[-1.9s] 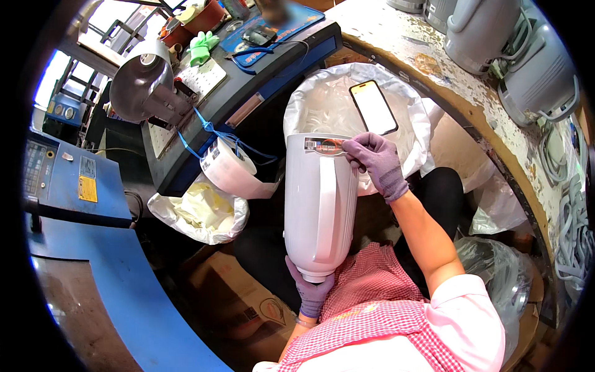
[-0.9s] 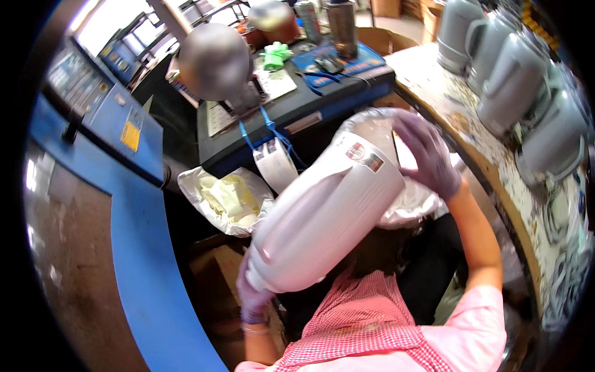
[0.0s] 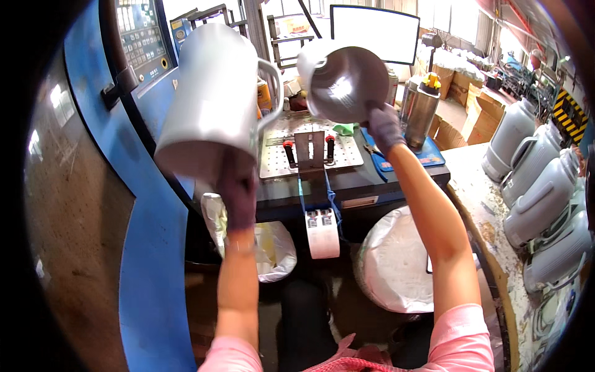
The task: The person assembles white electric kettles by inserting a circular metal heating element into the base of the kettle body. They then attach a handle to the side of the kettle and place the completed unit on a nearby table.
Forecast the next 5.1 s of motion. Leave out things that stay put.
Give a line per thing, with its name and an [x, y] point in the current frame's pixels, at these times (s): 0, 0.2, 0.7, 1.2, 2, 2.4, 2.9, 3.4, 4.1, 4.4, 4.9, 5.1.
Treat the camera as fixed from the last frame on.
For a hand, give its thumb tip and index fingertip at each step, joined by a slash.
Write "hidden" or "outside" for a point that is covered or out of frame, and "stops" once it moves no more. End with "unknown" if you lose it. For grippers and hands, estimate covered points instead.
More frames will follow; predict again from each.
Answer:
white kettle body: [344, 82] [308, 94] [303, 106] stops
white kettle body: [212, 107] [194, 203] [257, 279] [440, 343] outside outside outside outside outside outside outside outside
grey U-shaped carry handle: hidden hidden hidden hidden [555, 315] [494, 367] [496, 332] [456, 360] [444, 352] [431, 345] [485, 353] outside
left hand: [229, 158]/[240, 158] [224, 268]/[228, 258] [267, 351]/[262, 320] outside/[387, 313] outside/[367, 318] outside outside outside [385, 371]/[385, 351] outside/[397, 368] outside/[386, 344] outside/[391, 332]
right hand: [366, 99]/[362, 110] [336, 104]/[336, 106] [356, 226]/[342, 194] [456, 346]/[455, 296] [546, 331]/[549, 324] outside [478, 332]/[457, 356] [422, 333]/[410, 342] [455, 344]/[442, 359] [461, 357]/[447, 369] outside/[418, 370] outside

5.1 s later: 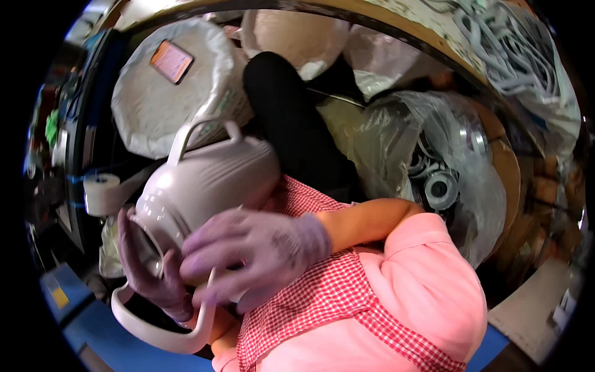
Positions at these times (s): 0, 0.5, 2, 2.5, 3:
white kettle body: [206, 186] [238, 193] [194, 195] [141, 167] [165, 255]
grey U-shaped carry handle: [158, 337] [171, 308] hidden [121, 352] hidden
round kettle base with metal band: [441, 190] [434, 192] [312, 89] [253, 41] hidden
left hand: [173, 247]/[119, 215] [155, 241]/[157, 215] [137, 291]/[109, 253] [121, 276]/[105, 267] [89, 324]/[89, 273]
right hand: [235, 310]/[201, 287] [440, 194]/[441, 196] [320, 71]/[298, 79] [280, 91]/[273, 75] [278, 232]/[254, 196]

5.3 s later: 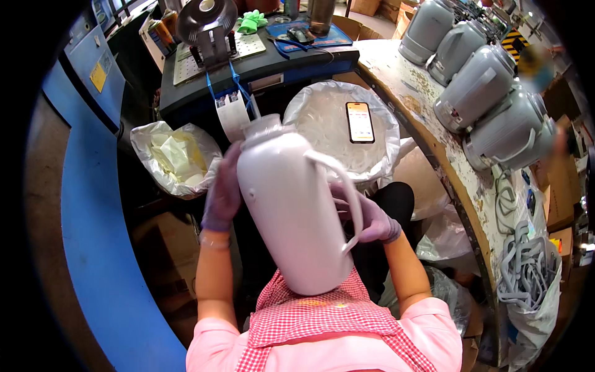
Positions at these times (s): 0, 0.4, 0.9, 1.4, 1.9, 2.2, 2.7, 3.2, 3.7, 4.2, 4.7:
white kettle body: [293, 209] [369, 236] [356, 236] [295, 196] [287, 194] [299, 200] [312, 223] [310, 203] [291, 195] [301, 188] [268, 192]
translucent sealing ring: hidden hidden hidden hidden hidden hidden [332, 182] [360, 202] [322, 204] [309, 194] [268, 203]
small white plastic scrap: [255, 107] [411, 220] [401, 194] hidden hidden hidden hidden hidden hidden hidden hidden
left hand: [222, 172]/[244, 146] [370, 249]/[387, 178] [381, 244]/[396, 185] [290, 223]/[278, 159] [295, 213]/[277, 168] [307, 219]/[291, 173] [317, 248]/[314, 191] [330, 219]/[306, 172] [338, 214]/[324, 173] [327, 212]/[298, 166] [298, 227]/[239, 175]
right hand: [360, 236]/[334, 184] [388, 230]/[393, 206] [414, 196]/[415, 189] [379, 49]/[387, 42] [328, 135]/[324, 129] [322, 132]/[325, 130] [349, 211]/[341, 195] [362, 230]/[363, 221] [327, 212]/[321, 206] [340, 250]/[315, 225] [348, 231]/[341, 188]

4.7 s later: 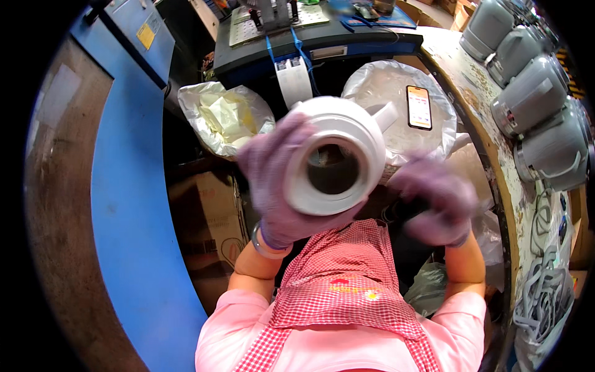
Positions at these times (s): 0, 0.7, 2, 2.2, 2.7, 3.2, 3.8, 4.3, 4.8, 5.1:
white kettle body: outside outside outside outside outside outside outside outside outside [166, 87]
white kettle body: [333, 156] [361, 152] [359, 156] [354, 157] [347, 159] [347, 158] [356, 139] [397, 62] outside outside
printed label sticker: hidden hidden [407, 99] [384, 106] [373, 103] [370, 103] [389, 99] hidden hidden hidden
left hand: [357, 199]/[306, 133] [347, 218]/[309, 181] [345, 221]/[311, 183] [344, 221]/[310, 182] [344, 221]/[312, 182] [343, 222]/[313, 183] [324, 208]/[292, 175] [235, 40]/[237, 31] [202, 14]/[210, 17] [192, 145]/[203, 141]
right hand: [407, 211]/[408, 165] [308, 88]/[301, 68] [424, 104]/[419, 107] [403, 109]/[400, 114] [391, 104]/[389, 110] [387, 105]/[388, 110] [392, 76]/[400, 71] [439, 98]/[434, 84] outside outside

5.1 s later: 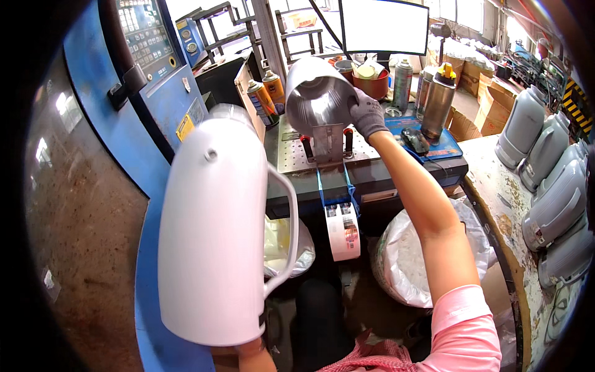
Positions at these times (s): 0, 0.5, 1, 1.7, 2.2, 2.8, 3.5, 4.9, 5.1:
white kettle body: [214, 231] [293, 272] [426, 370] [429, 370] outside outside outside [415, 332] [423, 325]
grey U-shaped carry handle: hidden hidden hidden [493, 324] [523, 311] [443, 336] [453, 329] outside outside
left hand: [239, 289]/[249, 284] [279, 349]/[276, 322] [384, 350]/[394, 297] outside/[459, 365] outside/[396, 368] outside [405, 367]/[412, 359] [324, 310]/[338, 291] [332, 299]/[347, 291]
right hand: [349, 101]/[350, 89] [380, 230]/[367, 193] [498, 331]/[510, 314] outside [513, 349]/[510, 320] [456, 329]/[436, 332] [486, 343]/[467, 331] outside unknown

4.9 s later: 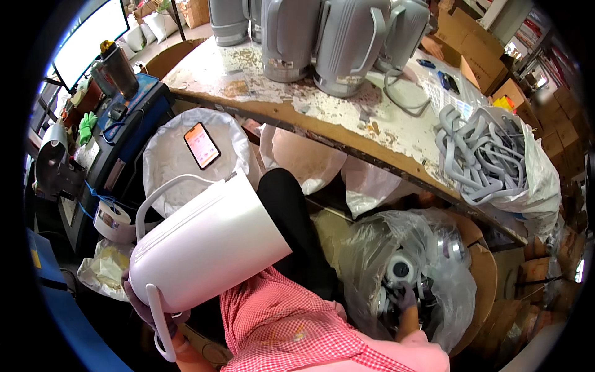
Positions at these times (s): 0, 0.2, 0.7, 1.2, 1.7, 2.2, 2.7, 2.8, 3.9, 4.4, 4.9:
white kettle body: [206, 246] [207, 234] [159, 289] [112, 319] [179, 288] [157, 284] [157, 305] [167, 331] [191, 30] [250, 3] [115, 160]
grey U-shaped carry handle: [165, 352] [161, 340] [145, 352] outside [141, 313] [115, 349] hidden hidden hidden hidden hidden
round kettle base with metal band: [401, 271] [409, 264] [281, 219] [313, 193] [259, 266] [291, 198] [278, 206] [272, 195] [220, 91] [261, 49] hidden
printed label sticker: hidden hidden hidden [230, 206] [247, 201] [262, 196] hidden hidden hidden hidden hidden
left hand: [131, 289]/[130, 268] [128, 277]/[134, 262] [155, 295]/[147, 280] [141, 347]/[118, 335] [154, 273]/[162, 256] [131, 311]/[100, 280] [125, 346]/[98, 324] [153, 354]/[110, 328] [166, 272]/[138, 230] [142, 336]/[134, 327] outside
right hand: [408, 282]/[405, 280] [433, 266]/[421, 256] [286, 264]/[291, 216] [328, 249]/[307, 188] [293, 317]/[286, 291] [303, 192]/[288, 192] [275, 189]/[262, 205] [254, 219]/[257, 212] [237, 33]/[241, 32] [252, 17]/[267, 13] [234, 184]/[220, 170]

